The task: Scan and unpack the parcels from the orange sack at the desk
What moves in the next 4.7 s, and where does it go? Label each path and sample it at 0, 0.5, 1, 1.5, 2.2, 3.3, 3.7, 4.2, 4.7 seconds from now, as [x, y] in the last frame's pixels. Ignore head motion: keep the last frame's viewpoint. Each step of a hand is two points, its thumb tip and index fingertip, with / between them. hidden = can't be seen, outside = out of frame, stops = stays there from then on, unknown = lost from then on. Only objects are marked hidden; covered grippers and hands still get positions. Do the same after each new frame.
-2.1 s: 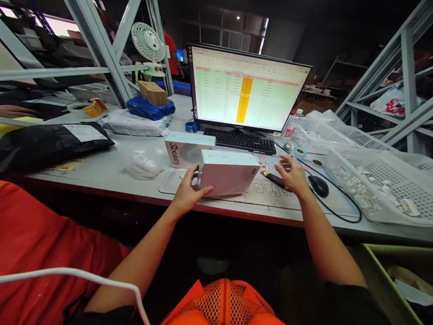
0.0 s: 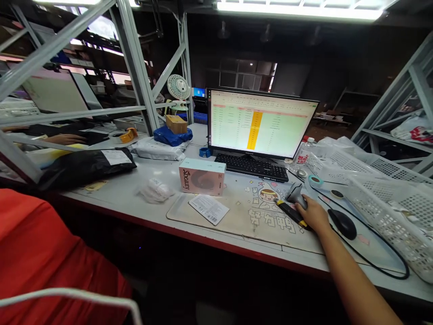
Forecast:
pink and light blue product box: [202, 178] [202, 178] [202, 178] [211, 176] [245, 224] [249, 213] [241, 188] [241, 185] [239, 184]
black computer mouse: [342, 223] [342, 223] [342, 223] [342, 223] [342, 223] [342, 223] [342, 223] [335, 212] [338, 214]
right hand: [297, 203]/[302, 196] [297, 203]/[302, 196] [296, 203]/[303, 196] [297, 202]/[303, 196] [297, 203]/[303, 196] [312, 204]/[302, 211] [294, 200]/[295, 195] [327, 209]/[330, 201] [335, 217]/[334, 209]

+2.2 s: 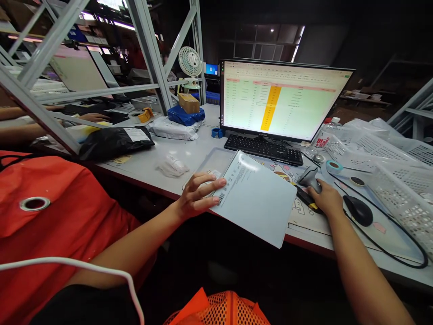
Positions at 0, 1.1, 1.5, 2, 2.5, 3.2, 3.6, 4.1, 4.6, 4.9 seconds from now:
pink and light blue product box: [254, 197] [257, 189] [250, 166] stops
black computer mouse: [358, 210] [358, 210] [358, 210] [350, 197] stops
left hand: [217, 199]/[215, 199] [229, 181]/[244, 180] [235, 173]/[224, 154] [242, 163]/[232, 151] [240, 170]/[232, 162] stops
right hand: [309, 186]/[317, 180] [326, 183]/[313, 190] [306, 183]/[307, 179] [342, 195]/[347, 187] [349, 203]/[350, 195] [348, 202]/[348, 195] stops

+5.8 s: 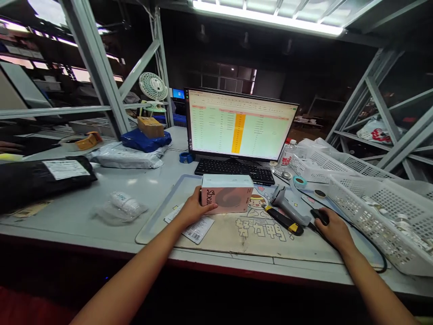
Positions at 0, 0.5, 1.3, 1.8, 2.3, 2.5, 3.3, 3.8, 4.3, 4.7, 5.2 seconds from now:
pink and light blue product box: [227, 194] [228, 195] [236, 204] outside hidden hidden hidden hidden hidden hidden hidden
flat white printed packet: [196, 228] [196, 228] [196, 228] [196, 225] [196, 223] [186, 238] [174, 197] [203, 207] [193, 202] stops
right hand: [317, 219]/[317, 211] [317, 218]/[316, 211] [257, 225]/[255, 193] outside unknown

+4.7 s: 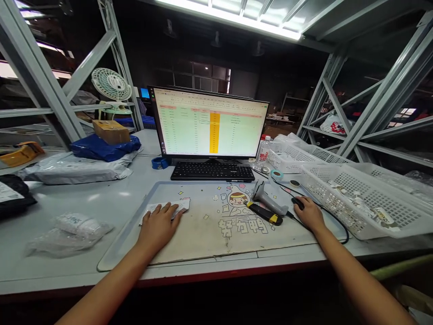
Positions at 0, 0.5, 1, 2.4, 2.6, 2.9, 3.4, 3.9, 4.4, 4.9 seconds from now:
flat white printed packet: [169, 209] [169, 208] [169, 208] [161, 205] [151, 206] stops
left hand: [179, 212]/[177, 206] [180, 213]/[175, 205] [179, 213]/[176, 205] [178, 206]/[169, 203] [185, 191]/[173, 192] [200, 176]/[193, 169] unknown

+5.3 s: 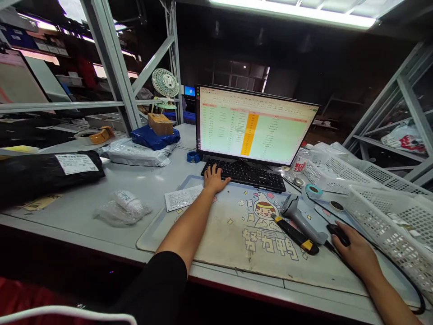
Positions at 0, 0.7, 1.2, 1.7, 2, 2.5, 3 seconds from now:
left hand: [229, 177]/[222, 171] [228, 176]/[221, 170] [229, 176]/[225, 171] [227, 175]/[226, 172] [228, 173]/[229, 171] [275, 252]/[285, 229] [207, 258]/[212, 222]

